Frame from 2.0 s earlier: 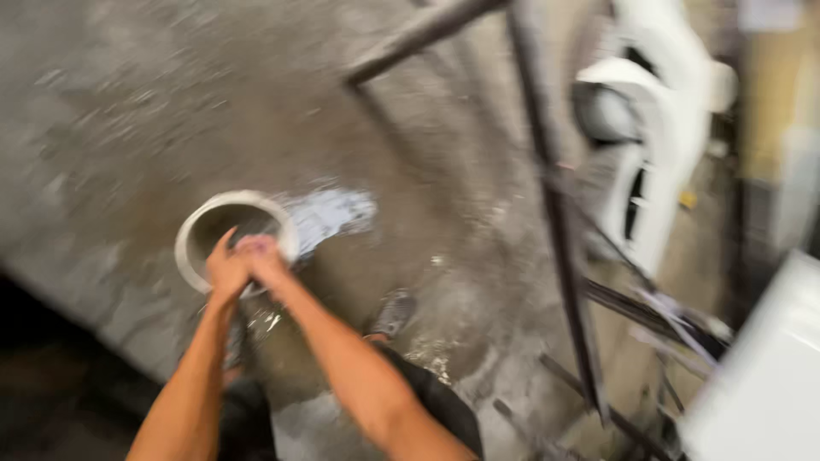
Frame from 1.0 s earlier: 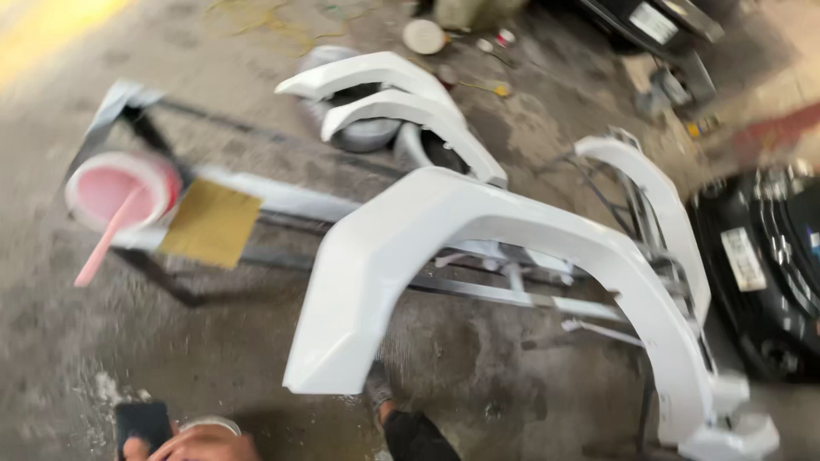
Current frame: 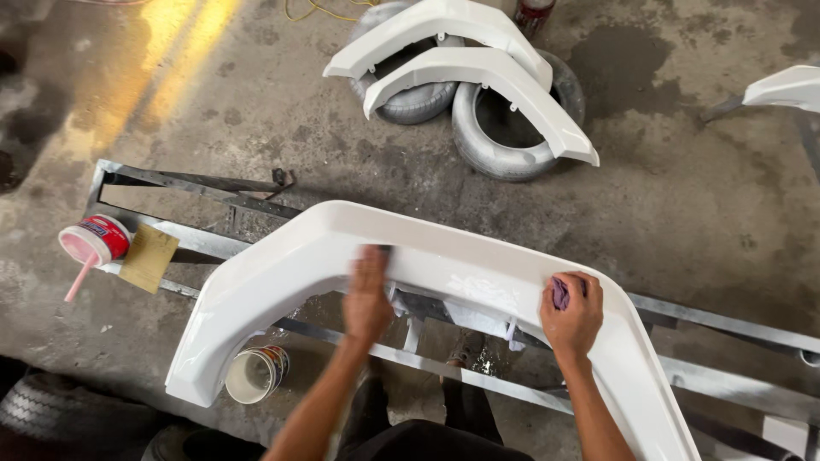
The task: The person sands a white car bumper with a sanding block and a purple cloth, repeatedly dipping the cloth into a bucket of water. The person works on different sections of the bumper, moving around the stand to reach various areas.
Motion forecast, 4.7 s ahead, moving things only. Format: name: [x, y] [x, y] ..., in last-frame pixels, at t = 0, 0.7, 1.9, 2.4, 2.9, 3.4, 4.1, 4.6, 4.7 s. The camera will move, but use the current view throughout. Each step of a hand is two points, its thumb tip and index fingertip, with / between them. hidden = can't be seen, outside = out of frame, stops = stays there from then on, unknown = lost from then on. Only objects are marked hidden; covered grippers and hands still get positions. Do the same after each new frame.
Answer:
purple cloth: [560, 293] [563, 294] [469, 304] [372, 254] [242, 272] [244, 267] [249, 263] stops
dark sanding block: [378, 260] [338, 264] [606, 285] [529, 316] [503, 318] [485, 307] [420, 282] [359, 274] [351, 273]
left hand: [385, 291]/[401, 252] [364, 279]/[346, 246] [476, 304]/[484, 280] [372, 240]/[376, 241] [260, 263]/[250, 263] [249, 269]/[235, 267] [251, 265]/[238, 266] stops
right hand: [549, 286]/[556, 280] [554, 288]/[560, 281] [596, 301]/[590, 263] [547, 342]/[532, 302] [506, 335]/[482, 299] [489, 318]/[458, 286] [429, 297]/[404, 265] [394, 285]/[359, 266] [393, 290]/[360, 267]

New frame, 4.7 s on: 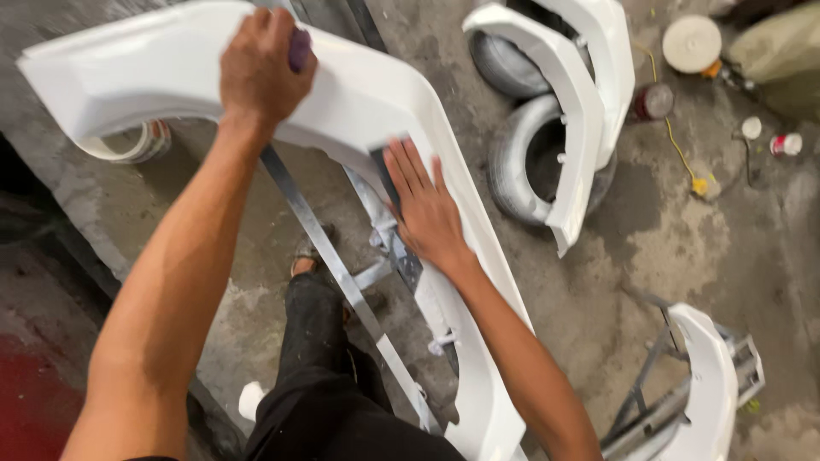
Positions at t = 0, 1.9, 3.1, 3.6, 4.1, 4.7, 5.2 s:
purple cloth: [299, 49] hidden hidden [352, 83] [373, 86] [330, 86] [299, 73]
dark sanding block: [389, 174] [442, 264] [495, 451] [503, 395] [482, 335] [476, 330] [474, 335]
right hand: [407, 226]/[407, 180] [428, 295]/[467, 259] [477, 435]/[517, 419] [476, 408]/[513, 388] [465, 348]/[492, 313] [465, 345]/[485, 309] [449, 342]/[484, 313]

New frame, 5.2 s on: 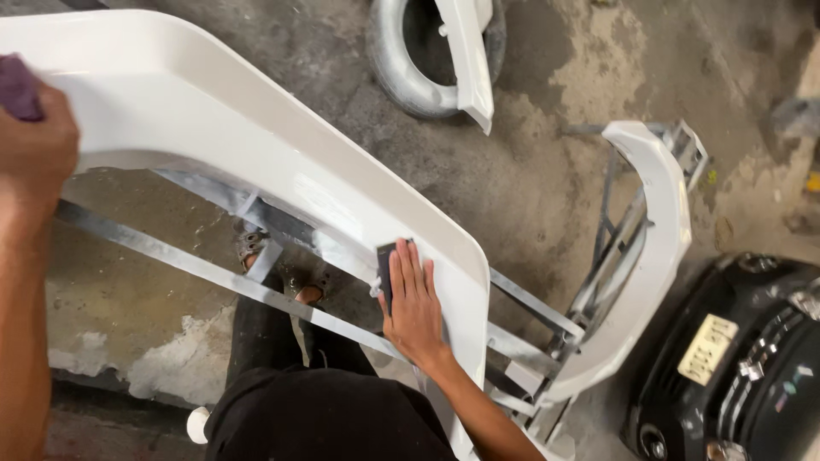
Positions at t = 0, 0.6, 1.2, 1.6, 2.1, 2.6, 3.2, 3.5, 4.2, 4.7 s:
purple cloth: [17, 87] [42, 80] [64, 99] [85, 122] [61, 116] [58, 115] [23, 109] [9, 107] [2, 91] outside
dark sanding block: [389, 269] [284, 205] [209, 104] [334, 165] [309, 146] [263, 120] [341, 166] [431, 231] [342, 168] [344, 174]
left hand: [52, 91]/[52, 92] [57, 81]/[17, 67] [69, 99]/[30, 79] [95, 118]/[62, 96] [73, 112]/[39, 91] [61, 105]/[32, 92] unknown
right hand: [371, 287]/[386, 244] [295, 232]/[284, 177] [206, 133]/[204, 74] [314, 159]/[321, 127] [288, 144]/[283, 113] [251, 130]/[240, 85] [332, 172]/[327, 144] [416, 227]/[414, 201] [358, 190]/[347, 163] [353, 186]/[331, 150]

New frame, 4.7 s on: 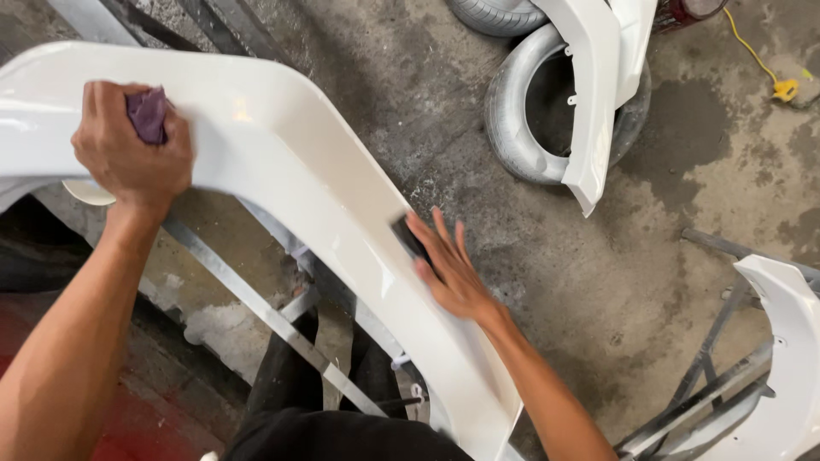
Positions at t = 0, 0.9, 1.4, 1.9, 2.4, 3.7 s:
purple cloth: [147, 114] [136, 119] [142, 119] [147, 117] [155, 114] [166, 99]
dark sanding block: [414, 245] [372, 187] [392, 208] [353, 186] [350, 196] [345, 184]
left hand: [154, 127]/[144, 106] [149, 122]/[136, 104] [154, 121]/[139, 101] [159, 115]/[142, 99] [167, 107]/[147, 96] [177, 99]/[150, 82]
right hand: [418, 262]/[411, 215] [377, 198]/[364, 157] [395, 220]/[379, 182] [358, 207]/[352, 158] [355, 224]/[342, 173] [330, 194]/[326, 138]

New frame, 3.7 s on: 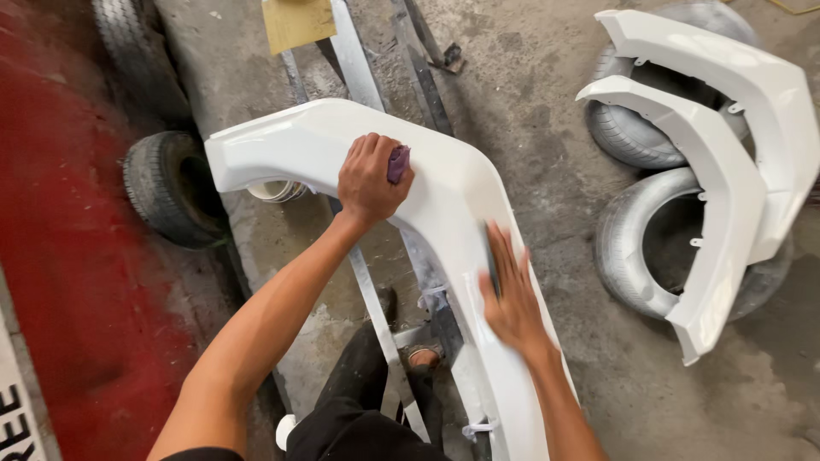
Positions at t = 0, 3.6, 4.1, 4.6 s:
dark sanding block: [492, 259] [566, 443] [561, 456] outside
right hand: [478, 263]/[490, 219] outside/[576, 446] outside/[569, 444] outside/[568, 432]

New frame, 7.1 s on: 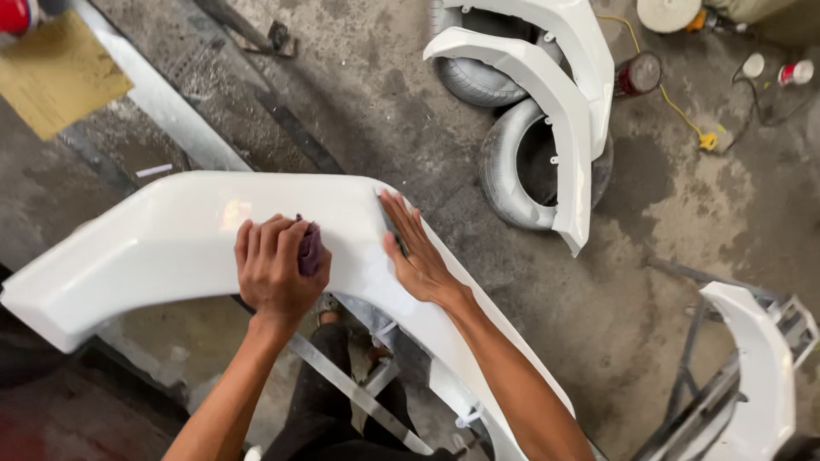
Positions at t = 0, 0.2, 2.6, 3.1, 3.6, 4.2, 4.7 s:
purple cloth: [309, 248] [308, 246] hidden hidden [237, 211] [261, 208] [285, 216]
dark sanding block: [393, 225] [457, 285] [556, 416] [559, 424] [527, 396] [458, 305] [454, 291]
right hand: [409, 261]/[405, 221] [440, 284]/[439, 243] [549, 417]/[540, 379] [556, 428]/[547, 384] [527, 418]/[536, 378] [458, 325]/[463, 285] [444, 299]/[441, 258]

